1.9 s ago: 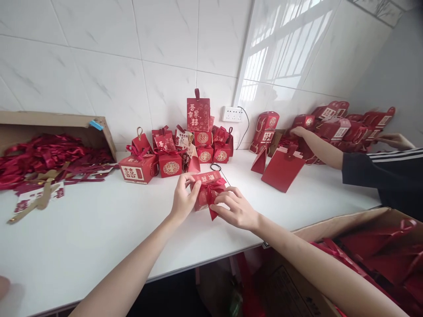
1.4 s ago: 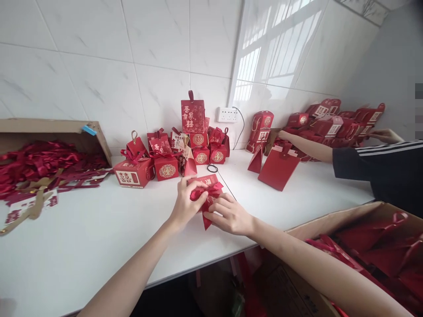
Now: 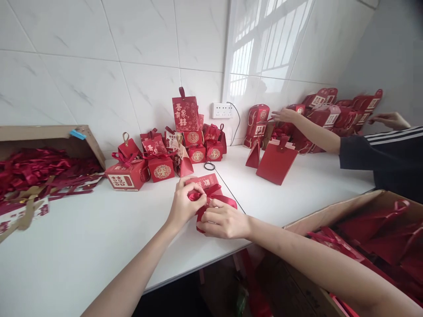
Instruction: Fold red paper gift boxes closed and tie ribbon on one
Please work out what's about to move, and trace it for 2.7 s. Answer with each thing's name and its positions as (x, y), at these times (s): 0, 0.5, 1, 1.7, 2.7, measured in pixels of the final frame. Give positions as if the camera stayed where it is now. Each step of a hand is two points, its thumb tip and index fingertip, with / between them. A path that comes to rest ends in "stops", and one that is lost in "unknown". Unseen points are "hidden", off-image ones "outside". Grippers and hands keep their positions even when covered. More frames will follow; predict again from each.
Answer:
small red gift box with ribbon bow: (208, 195) (205, 188) (206, 188) (207, 186) (207, 189)
left hand: (202, 193)/(203, 194) (203, 192)/(203, 192) (199, 187)/(191, 189) (194, 185)/(190, 195) (192, 184)/(187, 193)
right hand: (200, 225)/(200, 224) (218, 198)/(215, 189) (218, 184)/(223, 191) (220, 178)/(226, 187) (216, 198)/(217, 168)

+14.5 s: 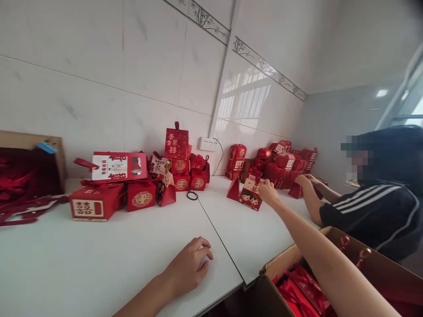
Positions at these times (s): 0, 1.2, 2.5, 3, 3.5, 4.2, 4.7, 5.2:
red and cream gift box with cartoon couple: hidden (208, 241) (209, 222) (398, 253) (369, 259) (341, 254) (348, 259) (348, 259)
red gift box with pink wedding picture: hidden (253, 192) (253, 192) (253, 192) (253, 192) (253, 192) (248, 194) (214, 275)
left hand: (205, 264)/(213, 265) (204, 227)/(202, 226) (196, 223)/(199, 217) (211, 244)/(208, 246) (208, 245)/(205, 247) (212, 242)/(208, 249) (201, 232)/(199, 237) (211, 258)/(213, 233)

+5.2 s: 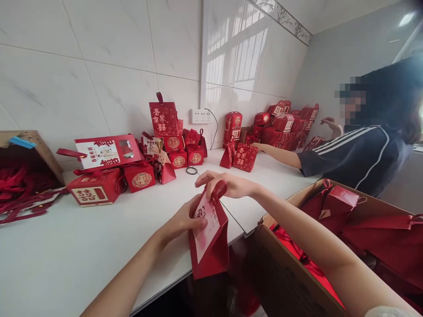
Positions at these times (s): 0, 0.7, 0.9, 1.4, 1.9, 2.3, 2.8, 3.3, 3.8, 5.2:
red gift box with pink wedding picture: (209, 231) (206, 210) (205, 213) (223, 198) (221, 197) (320, 165) (384, 218) (365, 217) stops
red gift box with gold calligraphy: (245, 158) (245, 158) (245, 158) (245, 158) (245, 158) (245, 158) (245, 158) (245, 158) (243, 155) (199, 205)
left hand: (209, 218)/(211, 199) (200, 197)/(200, 202) (192, 193)/(196, 197) (208, 203)/(209, 193) (214, 204)/(201, 192) (216, 206)/(211, 197) (216, 208)/(208, 201) (213, 204)/(208, 202) (205, 204)/(204, 199) (195, 196)/(192, 191)
right hand: (211, 196)/(208, 200) (211, 182)/(213, 183) (214, 188)/(217, 188) (240, 183)/(231, 191) (238, 220)/(246, 182) (347, 174)/(359, 172) (381, 183)/(413, 190) (350, 181)/(355, 183) (244, 150)/(246, 146) (203, 182)/(203, 182)

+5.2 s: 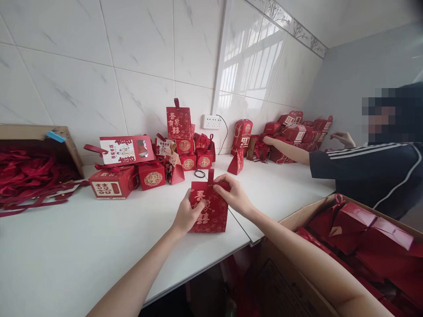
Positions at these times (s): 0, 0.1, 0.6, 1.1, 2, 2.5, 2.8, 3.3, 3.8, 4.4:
red gift box with gold calligraphy: (209, 208) (209, 208) (219, 198) (234, 185) outside outside outside hidden hidden hidden
red gift box with gold calligraphy: (236, 162) (236, 162) (236, 162) (236, 162) (236, 162) (236, 162) (236, 162) (236, 162) (235, 162) (224, 206)
left hand: (205, 199)/(202, 194) (206, 203)/(202, 193) (210, 196)/(209, 189) (219, 214)/(216, 201) (221, 222)/(228, 219) unknown
right hand: (214, 186)/(214, 186) (216, 184)/(216, 183) (232, 185)/(227, 187) (248, 194)/(241, 194) outside outside outside (316, 179)/(316, 181) (228, 157)/(229, 156) (237, 192)/(236, 196)

